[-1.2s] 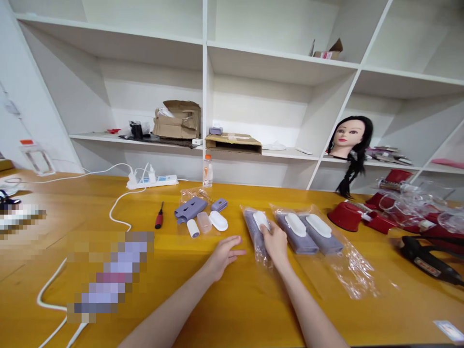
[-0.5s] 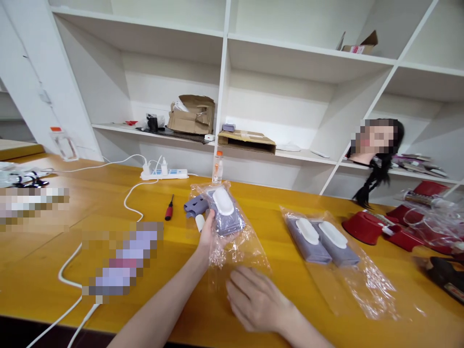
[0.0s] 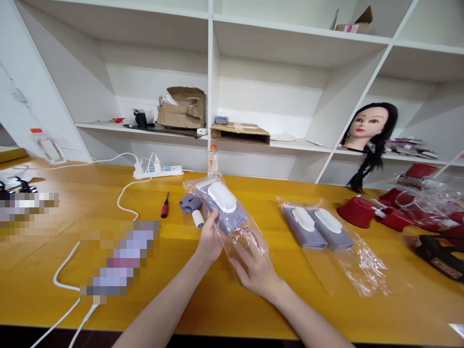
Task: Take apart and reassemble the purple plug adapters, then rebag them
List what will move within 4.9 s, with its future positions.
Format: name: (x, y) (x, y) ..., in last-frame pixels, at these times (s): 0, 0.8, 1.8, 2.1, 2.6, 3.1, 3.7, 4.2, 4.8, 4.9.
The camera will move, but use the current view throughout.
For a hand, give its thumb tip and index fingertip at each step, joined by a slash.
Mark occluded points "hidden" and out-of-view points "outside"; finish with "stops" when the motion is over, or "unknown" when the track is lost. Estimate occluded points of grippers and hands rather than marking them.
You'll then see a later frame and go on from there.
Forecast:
purple adapter body: (220, 204) (239, 223) (263, 210) (224, 219) (229, 228) (227, 232) (227, 228) (222, 226) (233, 255) (233, 258)
purple adapter end cap: (235, 221) (260, 242) (280, 231) (234, 242) (235, 255) (232, 261) (230, 253) (228, 250) (219, 282) (219, 286)
clear plastic bag: (231, 223) (200, 189) (263, 216) stops
white oval cover: (222, 197) (244, 218) (271, 204) (229, 210) (233, 220) (234, 222) (236, 219) (250, 221) (269, 222) (269, 222)
translucent plastic cap: hidden hidden (249, 190) (214, 192) (224, 198) (225, 202) (224, 200) (215, 199) (247, 225) (246, 226)
small white roller head: hidden hidden hidden hidden hidden hidden hidden (215, 198) (232, 209) (235, 211)
left hand: (218, 207)/(226, 201) (202, 190)/(199, 179) (244, 203)/(245, 198) (209, 202)/(230, 202) (223, 212)/(240, 213) (222, 215)/(238, 215) (222, 211)/(236, 214) (210, 208)/(228, 209) (237, 231)/(250, 241) (240, 240)/(248, 242)
right hand: (236, 256)/(231, 240) (260, 229)/(257, 223) (282, 218)/(278, 216) (245, 224)/(242, 236) (234, 211)/(238, 200) (235, 214)/(236, 216) (235, 214)/(236, 218) (260, 213)/(261, 212) (241, 218)/(234, 215) (241, 218)/(235, 221)

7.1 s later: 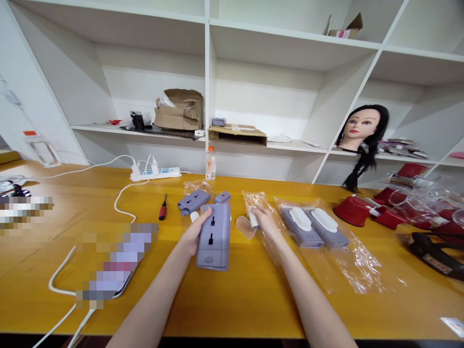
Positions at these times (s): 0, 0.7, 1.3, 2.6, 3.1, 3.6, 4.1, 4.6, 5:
purple adapter body: (215, 233) (222, 247) (210, 220) (210, 212) (216, 217) (212, 214) (208, 214) (208, 213) (217, 212)
purple adapter end cap: (212, 261) (212, 276) (220, 241) (222, 236) (227, 241) (222, 243) stops
small white roller head: (253, 218) (241, 232) stops
left hand: (212, 210)/(217, 219) (226, 220)/(228, 221) (200, 204)/(204, 204) (211, 213)/(220, 204) (224, 221)/(226, 209) (208, 206)/(221, 208) (205, 205)/(220, 209) (204, 206)/(220, 208) (212, 210)/(211, 204)
right hand: (250, 208)/(249, 213) (242, 211)/(234, 214) (221, 236)/(220, 234) (222, 240)/(222, 230) (224, 248)/(226, 241) (219, 253)/(217, 237) (216, 254)/(217, 240) (215, 251)/(214, 236) (225, 236)/(216, 233)

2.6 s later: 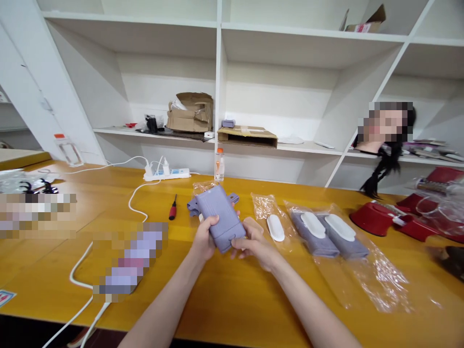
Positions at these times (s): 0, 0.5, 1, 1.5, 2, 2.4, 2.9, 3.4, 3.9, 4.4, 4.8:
purple adapter body: (219, 215) (225, 220) (221, 216) (217, 217) (217, 216) (226, 215) (218, 214) (181, 205) (186, 205) (229, 224) (228, 241)
purple adapter end cap: (231, 240) (236, 246) (231, 248) (229, 248) (228, 245) (230, 246) (231, 238) (232, 246) (270, 217) (266, 220) (264, 219)
left hand: (220, 216)/(229, 207) (233, 225)/(235, 212) (217, 209)/(230, 211) (214, 207)/(229, 212) (213, 208)/(229, 210) (221, 212)/(219, 206) (231, 220)/(229, 211) (202, 207)/(200, 200) (191, 202)/(190, 197) (237, 232)/(225, 215) (231, 256)/(232, 229)
right hand: (231, 244)/(230, 233) (232, 252)/(235, 245) (228, 257)/(226, 241) (225, 258)/(226, 243) (223, 255)/(223, 239) (234, 240)/(225, 236) (223, 251)/(229, 222) (227, 257)/(231, 237) (256, 220)/(267, 208) (257, 221)/(276, 210) (257, 219)/(270, 208)

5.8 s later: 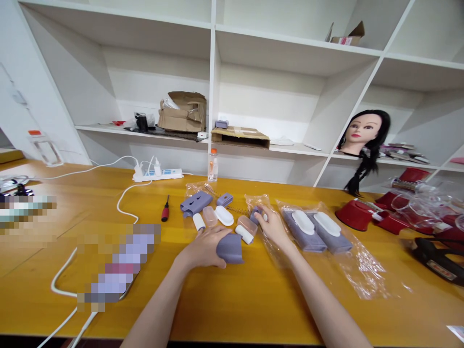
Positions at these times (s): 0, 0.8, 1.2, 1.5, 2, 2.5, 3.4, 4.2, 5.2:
purple adapter body: (225, 249) (225, 242) (225, 242) (226, 242) (227, 242) (224, 244) (225, 247) (226, 247) (218, 235)
left hand: (223, 266)/(234, 233) (226, 256)/(225, 226) (227, 249)/(227, 226) (228, 250)/(227, 226) (228, 256)/(228, 226) (231, 256)/(226, 224) (231, 238)/(228, 226) (233, 238)/(228, 225) (215, 213)/(225, 217)
right hand: (257, 213)/(255, 206) (290, 216)/(291, 215) (301, 229)/(301, 218) (296, 222)/(301, 210) (259, 226)/(256, 218) (258, 226)/(255, 222) (278, 224)/(275, 215) (269, 223)/(266, 217) (255, 216)/(262, 203)

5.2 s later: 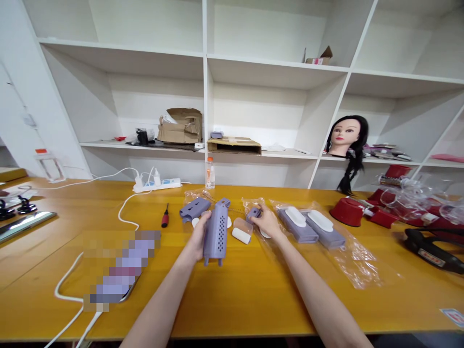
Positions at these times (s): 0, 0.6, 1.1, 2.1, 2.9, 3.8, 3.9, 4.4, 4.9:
purple adapter body: (216, 233) (204, 217) (213, 217) (218, 220) (213, 217) (211, 215) (211, 216) (215, 218) (218, 220)
purple adapter end cap: (254, 215) (263, 227) (253, 228) (246, 234) (243, 228) (243, 228) (242, 229) (243, 230) (246, 235)
left hand: (213, 212)/(222, 217) (195, 212)/(196, 207) (202, 214)/(207, 207) (220, 224)/(227, 213) (217, 223)/(219, 208) (215, 221)/(218, 206) (215, 220)/(218, 207) (218, 224)/(222, 209) (220, 229)/(227, 211)
right hand: (251, 216)/(257, 204) (264, 234)/(258, 214) (250, 240)/(251, 214) (242, 249)/(249, 218) (242, 231)/(244, 213) (241, 231)/(246, 215) (240, 232)/(245, 216) (241, 235)/(246, 218) (240, 237)/(246, 222)

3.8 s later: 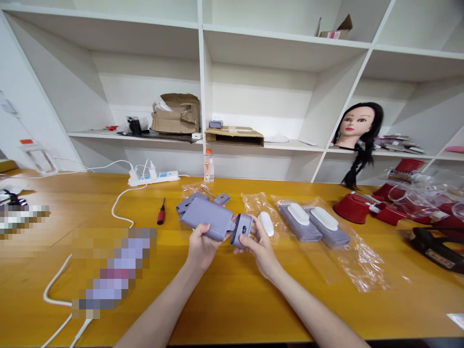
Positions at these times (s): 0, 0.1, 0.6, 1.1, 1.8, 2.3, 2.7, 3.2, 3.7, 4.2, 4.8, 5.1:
purple adapter body: (208, 217) (208, 217) (213, 219) (215, 222) (216, 224) (216, 226) (217, 228) (217, 228) (215, 226) (218, 231) (225, 221) (221, 222)
purple adapter end cap: (242, 231) (241, 232) (243, 234) (246, 238) (244, 239) (243, 237) (244, 240) (243, 239) (239, 240) (243, 245) (242, 243) (238, 240)
left hand: (212, 223)/(216, 206) (212, 222)/(216, 206) (215, 227)/(220, 208) (218, 232)/(225, 211) (219, 233)/(227, 212) (219, 239)/(229, 215) (221, 242)/(232, 223) (221, 242)/(232, 221) (217, 237)/(223, 216) (221, 245)/(222, 240) (222, 221)/(218, 209) (220, 220)/(210, 214)
right hand: (241, 236)/(246, 215) (240, 237)/(245, 217) (240, 240)/(246, 220) (239, 242)/(246, 224) (241, 242)/(247, 222) (240, 238)/(248, 214) (239, 240)/(251, 217) (238, 240)/(248, 217) (227, 261)/(243, 215) (231, 260)/(240, 222) (250, 224)/(224, 247) (233, 247)/(234, 225)

